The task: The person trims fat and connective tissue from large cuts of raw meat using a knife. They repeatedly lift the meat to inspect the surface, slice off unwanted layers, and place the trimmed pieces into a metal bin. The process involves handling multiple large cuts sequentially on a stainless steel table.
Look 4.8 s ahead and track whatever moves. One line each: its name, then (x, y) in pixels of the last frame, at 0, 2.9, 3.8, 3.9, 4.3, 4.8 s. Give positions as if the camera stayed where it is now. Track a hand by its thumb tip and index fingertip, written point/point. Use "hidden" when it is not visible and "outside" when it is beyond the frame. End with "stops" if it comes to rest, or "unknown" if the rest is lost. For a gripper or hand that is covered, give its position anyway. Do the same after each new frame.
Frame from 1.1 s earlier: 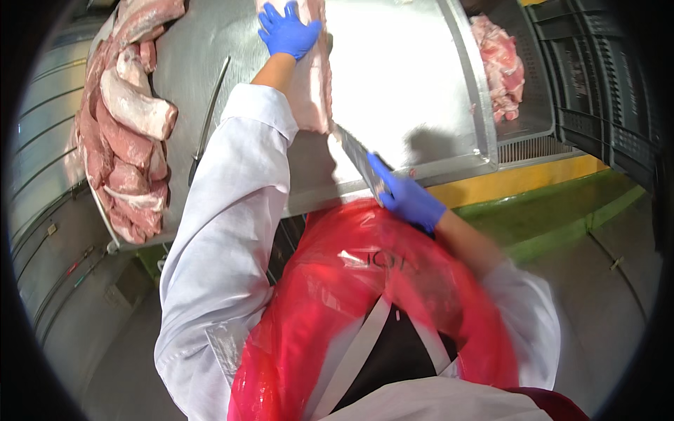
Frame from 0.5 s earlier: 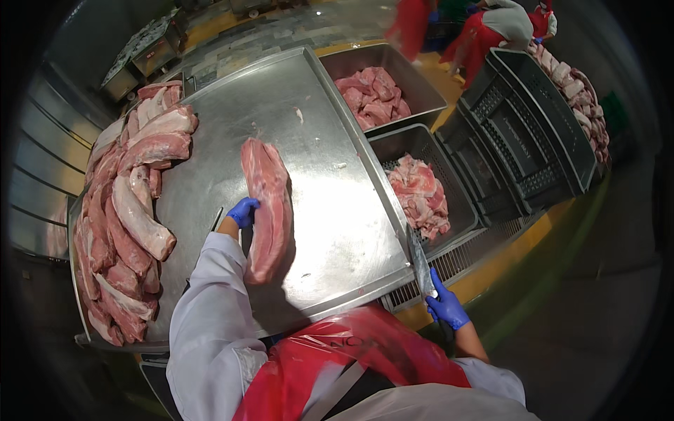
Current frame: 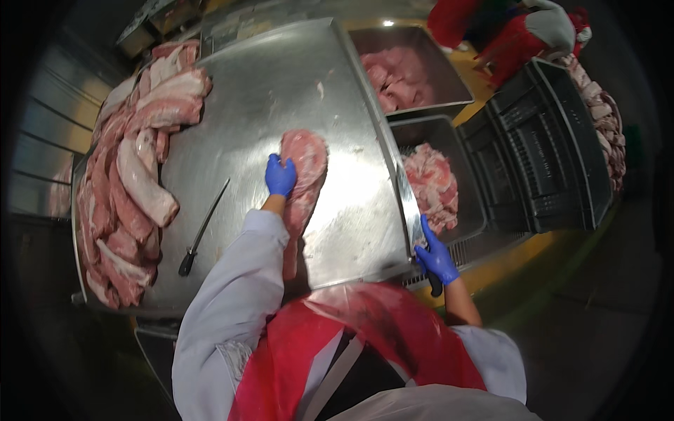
large black-handled knife: (415, 229) (294, 224) (247, 284) (258, 248) (316, 158) (308, 197)
long raw pork loin: (303, 195) (278, 244) (278, 244) (278, 244) (284, 236) (299, 242)
ragged pork end piece: hidden (235, 285) (182, 328) (157, 352) hidden hidden
left hand: (295, 159)/(284, 157) (173, 368)/(160, 364) (150, 334)/(148, 326) (149, 363)/(145, 359) (271, 267)/(246, 260) (287, 235)/(266, 221)
right hand: (417, 250)/(425, 218) (295, 237)/(286, 208) (256, 288)/(238, 266) (273, 255)/(254, 231) (323, 166)/(316, 141) (315, 210)/(307, 181)

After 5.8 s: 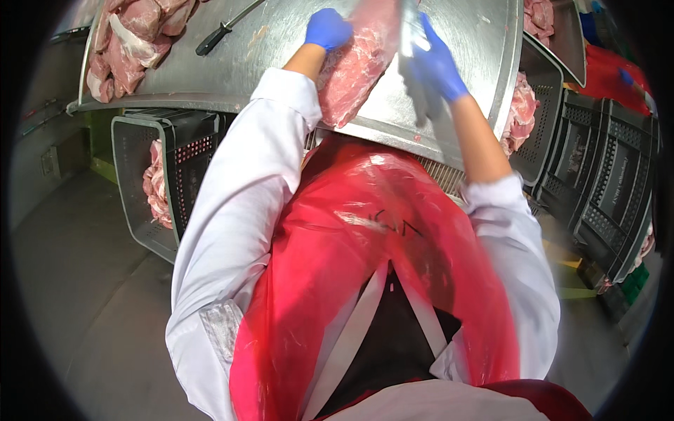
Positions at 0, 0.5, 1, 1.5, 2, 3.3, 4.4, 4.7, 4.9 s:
large black-handled knife: (410, 40) (357, 34) (374, 98) (348, 100) (322, 106) (513, 142) (521, 139) (515, 135) (508, 137)
long raw pork loin: (361, 53) (348, 65) (355, 55) (353, 51) (353, 51) (429, 60) (407, 20) (395, 13) (393, 14)
thin strip of pork trimming: hidden hidden (325, 38) (302, 56) (152, 106) hidden hidden hidden hidden
left hand: (355, 27)/(339, 20) (342, 15)/(332, 18) (319, 9)/(312, 15) (280, 6)/(274, 16) (105, 159)/(104, 142) (467, 104)/(476, 99) (465, 50)/(472, 46) (461, 40)/(459, 34) (463, 38)/(452, 23)
right hand: (411, 47)/(422, 16) (376, 56)/(360, 26) (384, 97)/(366, 69) (360, 108)/(342, 75) (347, 123)/(330, 90) (502, 159)/(520, 145) (511, 152)/(528, 139) (504, 149)/(524, 137) (497, 149)/(517, 137)

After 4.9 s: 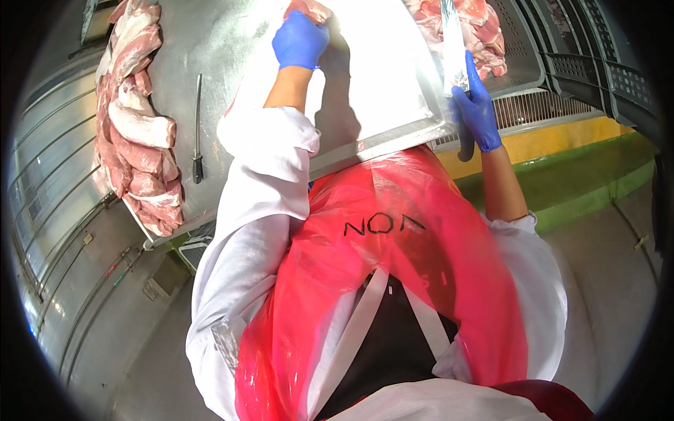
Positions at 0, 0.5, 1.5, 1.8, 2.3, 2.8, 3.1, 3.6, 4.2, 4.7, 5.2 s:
large black-handled knife: (455, 63) (330, 22) (332, 77) (368, 128) (317, 60) (291, 94) (284, 106) (274, 138) (256, 161) (210, 171) (329, 140)
long raw pork loin: (263, 65) (256, 75) (276, 82) (273, 93) (287, 85) (278, 88) (269, 75) stops
long strip of pork fat: hidden hidden hidden (309, 53) (322, 8) outside (315, 1) (284, 10) (276, 29) (287, 74) (295, 104)
left hand: (322, 24)/(305, 20) (305, 30)/(299, 35) (258, 23)/(262, 27) (287, 17)/(287, 16) (298, 9)/(298, 12) (292, 21)/(292, 28) (264, 41)/(263, 49) (177, 104)/(180, 113) (142, 201)/(149, 216) (56, 282)/(62, 269) (269, 165)/(251, 155)
right hand: (452, 88)/(466, 54) (335, 38)/(327, 1) (328, 77)/(312, 48) (318, 74)/(312, 65) (318, 71)/(313, 55) (288, 98)/(291, 90) (282, 113)/(275, 89) (279, 145)/(263, 115) (259, 170)/(249, 141) (247, 196)/(234, 179) (371, 157)/(338, 134)

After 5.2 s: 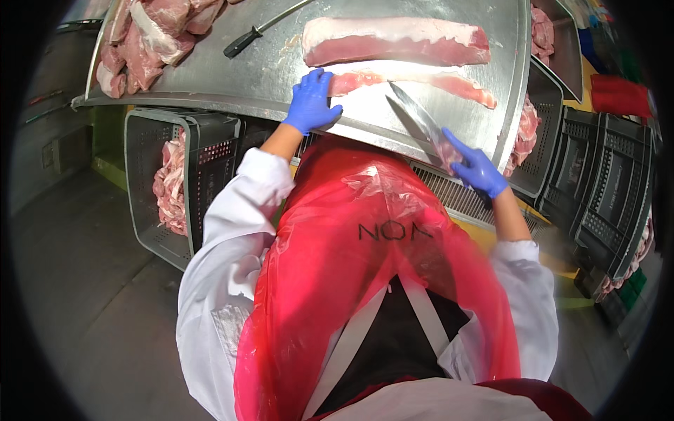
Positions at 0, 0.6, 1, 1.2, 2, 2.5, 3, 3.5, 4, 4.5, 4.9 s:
large black-handled knife: (430, 128) (386, 103) (450, 90) (441, 94) (583, 180) (586, 195) (484, 56) (453, 82) (507, 102) (473, 48) (454, 66)
long strip of pork fat: (411, 80) (439, 87) (439, 87) (439, 87) (456, 114) (561, 130) hidden hidden hidden hidden hidden
small pork scrap: hidden (310, 72) (140, 150) hidden hidden hidden hidden hidden hidden hidden hidden
left hand: (335, 100)/(329, 76) (294, 77)/(290, 69) (139, 161)/(133, 164) (144, 157)/(127, 159) (483, 128)/(480, 123) (556, 127)/(561, 111) (396, 24)/(395, 18) (401, 24)/(400, 19) (477, 52)/(467, 40) (462, 28)/(451, 30) (461, 15)/(450, 15)
right hand: (453, 164)/(442, 130) (421, 127)/(395, 102) (469, 113)/(459, 90) (462, 114)/(453, 89) (570, 188)/(587, 184) (568, 189)/(579, 189) (477, 60)/(498, 53) (442, 98)/(462, 83) (492, 114)/(514, 105) (462, 65)/(477, 48) (454, 74)/(461, 53)

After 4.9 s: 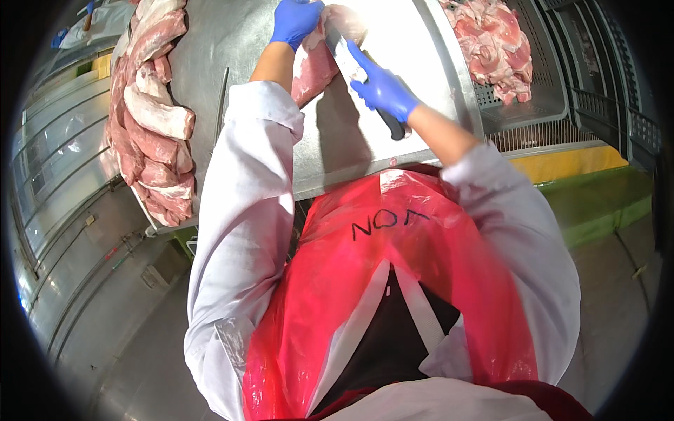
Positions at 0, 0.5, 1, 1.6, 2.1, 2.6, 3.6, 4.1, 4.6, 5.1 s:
large black-handled knife: (350, 65) (322, 40) (318, 100) (296, 123) (271, 99) (300, 108) (278, 106) (274, 134) (263, 137) (264, 184)
long raw pork loin: (310, 65) (301, 70) stops
long strip of pork fat: (322, 19) (315, 30) (308, 43) (275, 70) (251, 85) (224, 114) (240, 126) (237, 134) (228, 137) (255, 85)
left hand: (319, 2)/(314, 11) outside outside outside outside (101, 118)/(106, 103) (193, 90)/(195, 77) (175, 95)/(182, 83) (152, 113)/(159, 102) (122, 125)/(124, 110)
right hand: (354, 75)/(347, 43) (327, 63)/(326, 30) (326, 117)/(319, 79) (299, 128)/(292, 90) (273, 112)/(268, 82) (307, 133)/(306, 94) (274, 117)/(273, 84) (272, 141)/(265, 111) (265, 145)/(255, 121) (271, 190)/(252, 168)

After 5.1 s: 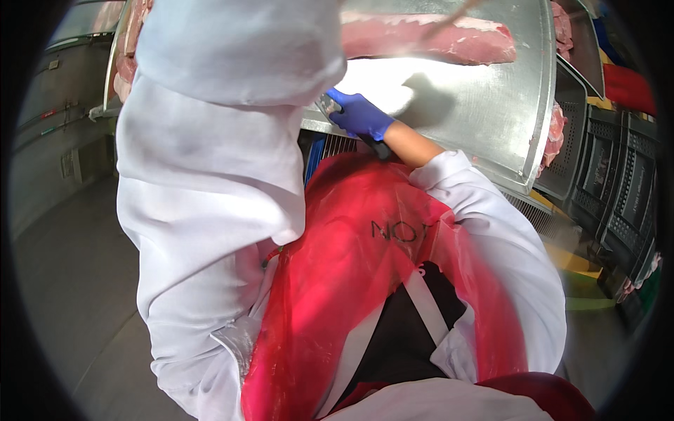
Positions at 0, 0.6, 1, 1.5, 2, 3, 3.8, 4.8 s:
large black-handled knife: (329, 106) (439, 113) (389, 111) (436, 105) (544, 98) (599, 196) (508, 38) (518, 62)
long raw pork loin: (416, 38) (416, 38) (416, 38) (416, 38) (416, 38) (416, 38) (421, 51) (441, 53)
long strip of pork fat: (448, 21) (420, 77) (419, 84) (443, 82) (467, 79) hidden hidden hidden
small pork scrap: hidden hidden (337, 89) (231, 104) hidden hidden hidden hidden
left hand: outside (348, 88)/(348, 71) (348, 103)/(343, 101) (228, 108)/(222, 106) (453, 85)/(456, 70) (642, 125)/(642, 116) (390, 58)/(375, 41) (476, 21)/(461, 13)
right hand: (334, 117)/(324, 82) (459, 142)/(453, 105) (406, 122)/(387, 93) (460, 123)/(448, 95) (533, 121)/(553, 101) (580, 200)/(599, 201) (505, 49)/(514, 34) (512, 63)/(528, 55)

